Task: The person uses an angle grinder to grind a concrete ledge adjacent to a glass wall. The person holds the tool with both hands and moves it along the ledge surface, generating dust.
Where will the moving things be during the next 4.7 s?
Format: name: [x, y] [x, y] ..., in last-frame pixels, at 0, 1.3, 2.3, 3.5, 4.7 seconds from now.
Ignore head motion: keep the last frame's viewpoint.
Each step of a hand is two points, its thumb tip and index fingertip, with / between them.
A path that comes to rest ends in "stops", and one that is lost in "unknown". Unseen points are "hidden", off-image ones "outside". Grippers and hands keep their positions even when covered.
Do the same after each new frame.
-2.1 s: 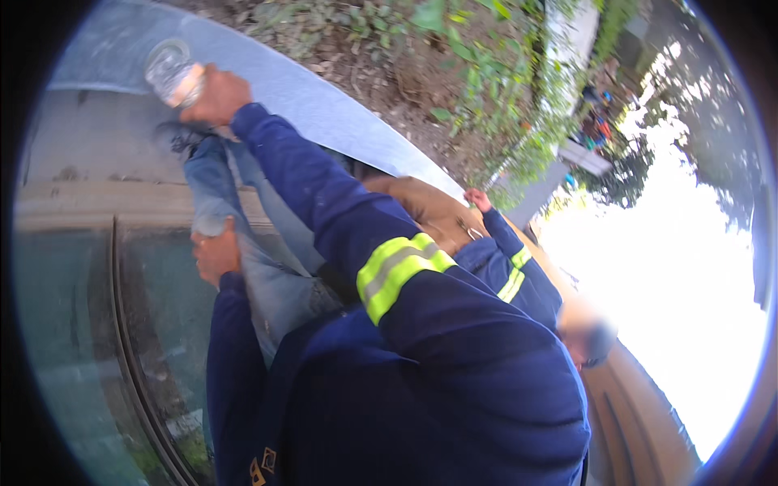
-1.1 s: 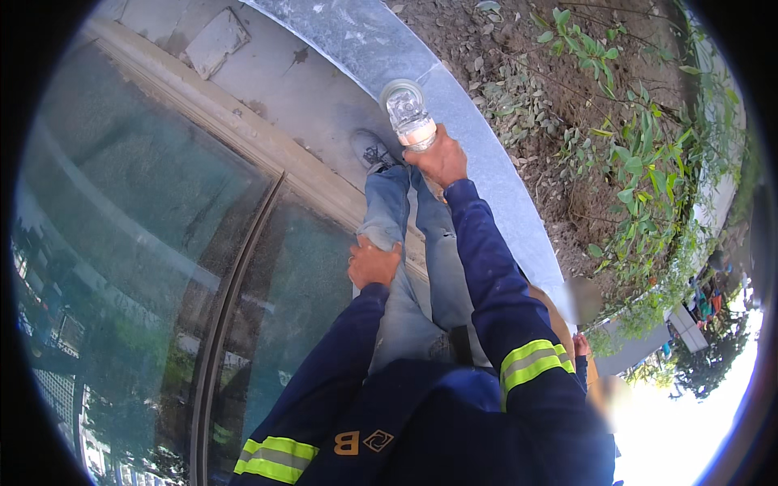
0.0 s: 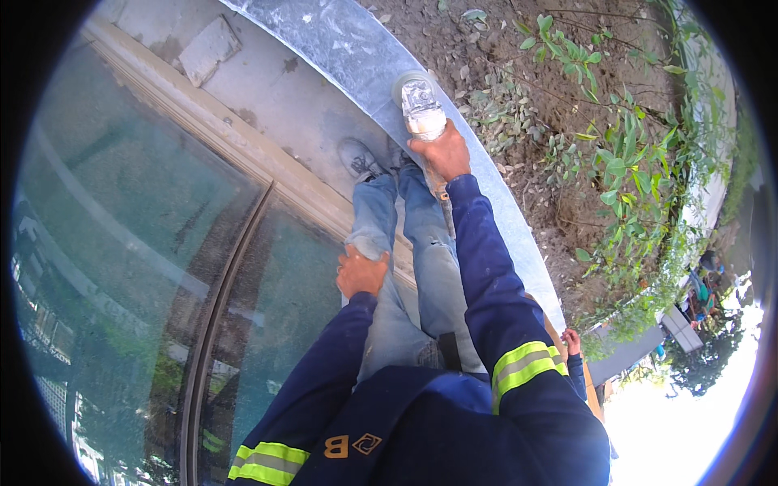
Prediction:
dusty white angle grinder: [425, 123] [411, 109] [412, 112] [406, 113] [406, 126]
right hand: [410, 144]/[434, 126] [397, 130]/[417, 112] [399, 134]/[421, 115] [396, 135]/[415, 116] [397, 148]/[415, 123]

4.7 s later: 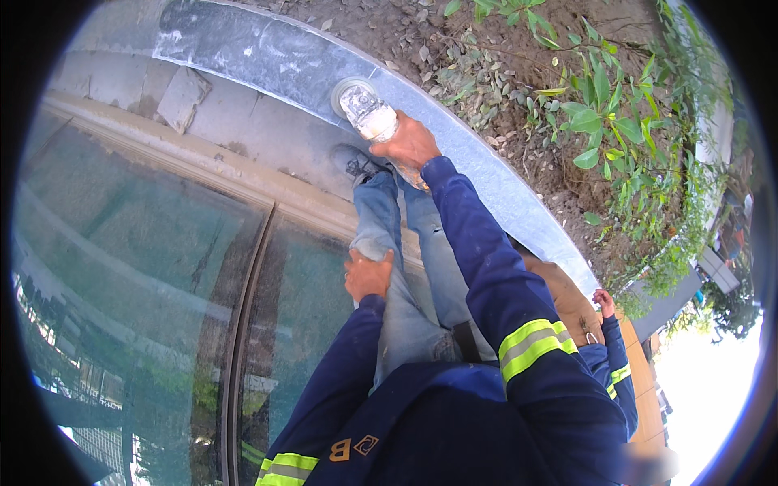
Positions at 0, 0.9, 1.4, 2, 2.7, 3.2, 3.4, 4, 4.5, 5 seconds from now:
dusty white angle grinder: [378, 124] [392, 116] [388, 128] [388, 132] [379, 145] [393, 125] [382, 138] [407, 111] [413, 101] [418, 102]
right hand: [373, 148]/[388, 118] [382, 143]/[401, 114] [381, 152]/[398, 123] [382, 157]/[397, 128] [378, 168]/[392, 139] [385, 150]/[405, 121] [379, 162]/[396, 133] [396, 135]/[414, 112] [401, 125]/[417, 104] [402, 124]/[419, 104]

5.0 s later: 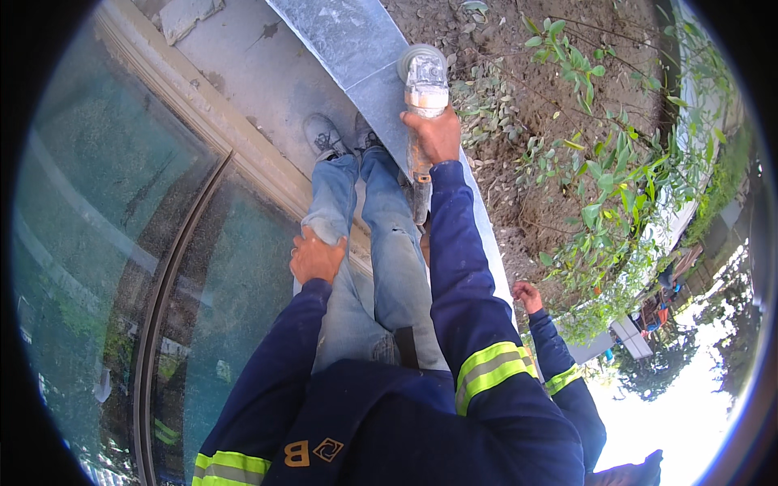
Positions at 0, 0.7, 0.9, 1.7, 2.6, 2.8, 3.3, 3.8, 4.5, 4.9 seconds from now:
dusty white angle grinder: [427, 101] [422, 86] [401, 95] [391, 101] [419, 105] [408, 94] [423, 135] [397, 130] [406, 137] [402, 134]
left hand: [342, 241]/[303, 230] [342, 240]/[304, 230] [342, 239]/[303, 229] [341, 240]/[303, 231] [342, 241]/[304, 231] [342, 240]/[306, 229] [424, 209]/[394, 180] [422, 184]/[397, 169] [425, 187]/[403, 174] [424, 184]/[403, 171]
right hand: [404, 116]/[425, 104] [399, 103]/[421, 91] [383, 113]/[408, 100] [374, 120]/[402, 104] [394, 120]/[420, 108] [386, 112]/[414, 97] [399, 147]/[424, 137] [376, 144]/[404, 132] [383, 150]/[411, 137] [382, 148]/[409, 134]

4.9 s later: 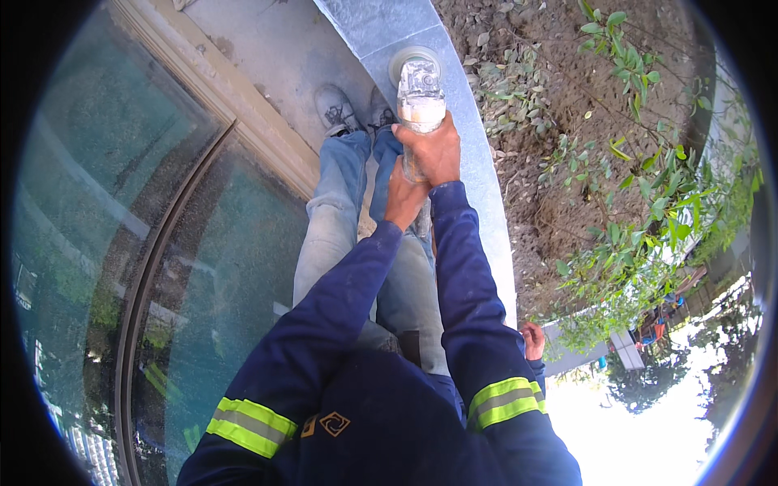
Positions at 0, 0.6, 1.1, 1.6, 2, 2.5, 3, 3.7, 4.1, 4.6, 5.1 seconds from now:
dusty white angle grinder: [422, 113] [403, 121] [426, 87] [448, 101] [424, 122] [406, 115] [422, 87] [417, 74] [437, 95] [406, 104] [400, 74]
left hand: [441, 171]/[419, 153] [428, 174]/[407, 155] [440, 152]/[422, 136] [453, 164]/[430, 145] [441, 179]/[418, 159] [428, 173]/[409, 154] [435, 151]/[419, 135] [429, 139]/[418, 119] [440, 161]/[429, 139] [428, 164]/[407, 145] [424, 137]/[403, 122]
right hand: [398, 126]/[430, 114] [382, 138]/[415, 123] [399, 103]/[433, 92] [416, 111]/[448, 101] [398, 134]/[431, 123] [384, 130]/[419, 116] [395, 104]/[430, 91] [394, 90]/[426, 82] [409, 108]/[443, 100] [383, 121]/[419, 107] [373, 93]/[411, 76]

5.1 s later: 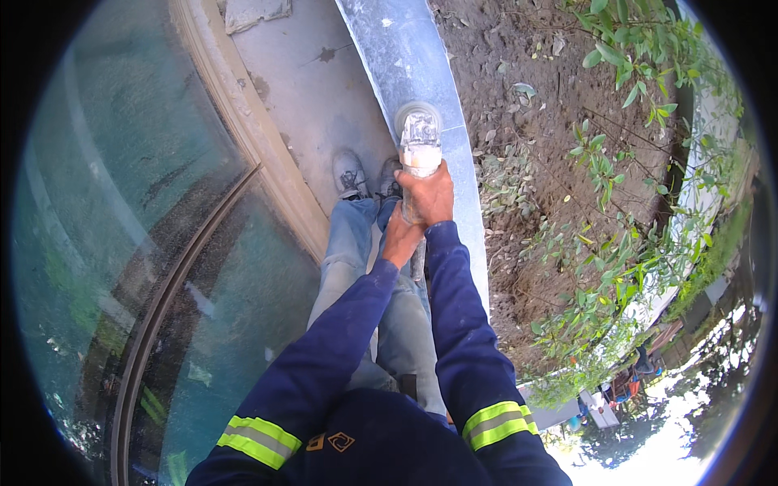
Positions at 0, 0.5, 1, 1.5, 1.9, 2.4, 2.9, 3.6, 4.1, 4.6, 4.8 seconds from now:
dusty white angle grinder: [421, 159] [429, 142] [447, 131] [447, 152] [416, 127] [429, 93] [429, 121] [425, 163] [382, 138] [404, 144] [427, 175]
left hand: [433, 216]/[416, 199] [438, 201]/[420, 188] [447, 197]/[432, 184] [446, 213]/[428, 198] [426, 187]/[413, 172] [425, 158]/[419, 148] [426, 180]/[420, 166] [426, 217]/[408, 198] [385, 194]/[380, 179] [406, 200]/[404, 187] [436, 223]/[419, 201]
right hand: [399, 173]/[427, 161] [405, 156]/[433, 147] [422, 145]/[441, 135] [421, 162]/[444, 155] [393, 139]/[423, 130] [404, 106]/[432, 103] [405, 130]/[432, 128] [404, 173]/[431, 169] [369, 158]/[401, 152] [386, 160]/[421, 154] [405, 181]/[432, 179]

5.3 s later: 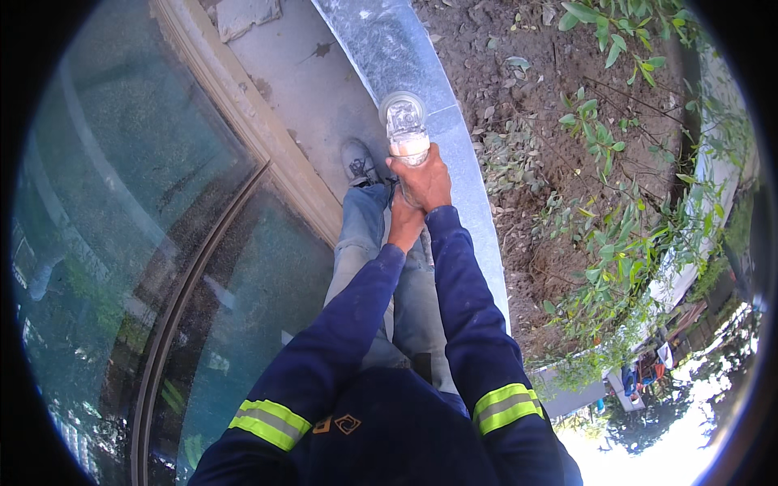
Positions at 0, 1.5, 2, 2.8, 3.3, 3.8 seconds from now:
dusty white angle grinder: [410, 147] [406, 135] [438, 153] [421, 130] [432, 137] [439, 139]
left hand: [438, 195]/[417, 179] [431, 186]/[413, 167] [455, 208]/[434, 183] [369, 269]/[319, 239] [362, 251]/[319, 231] [355, 248]/[318, 229]
right hand: [391, 161]/[422, 153] [386, 152]/[420, 142] [417, 165]/[446, 158] [405, 150]/[434, 137] [412, 155]/[443, 141] [417, 153]/[450, 141]

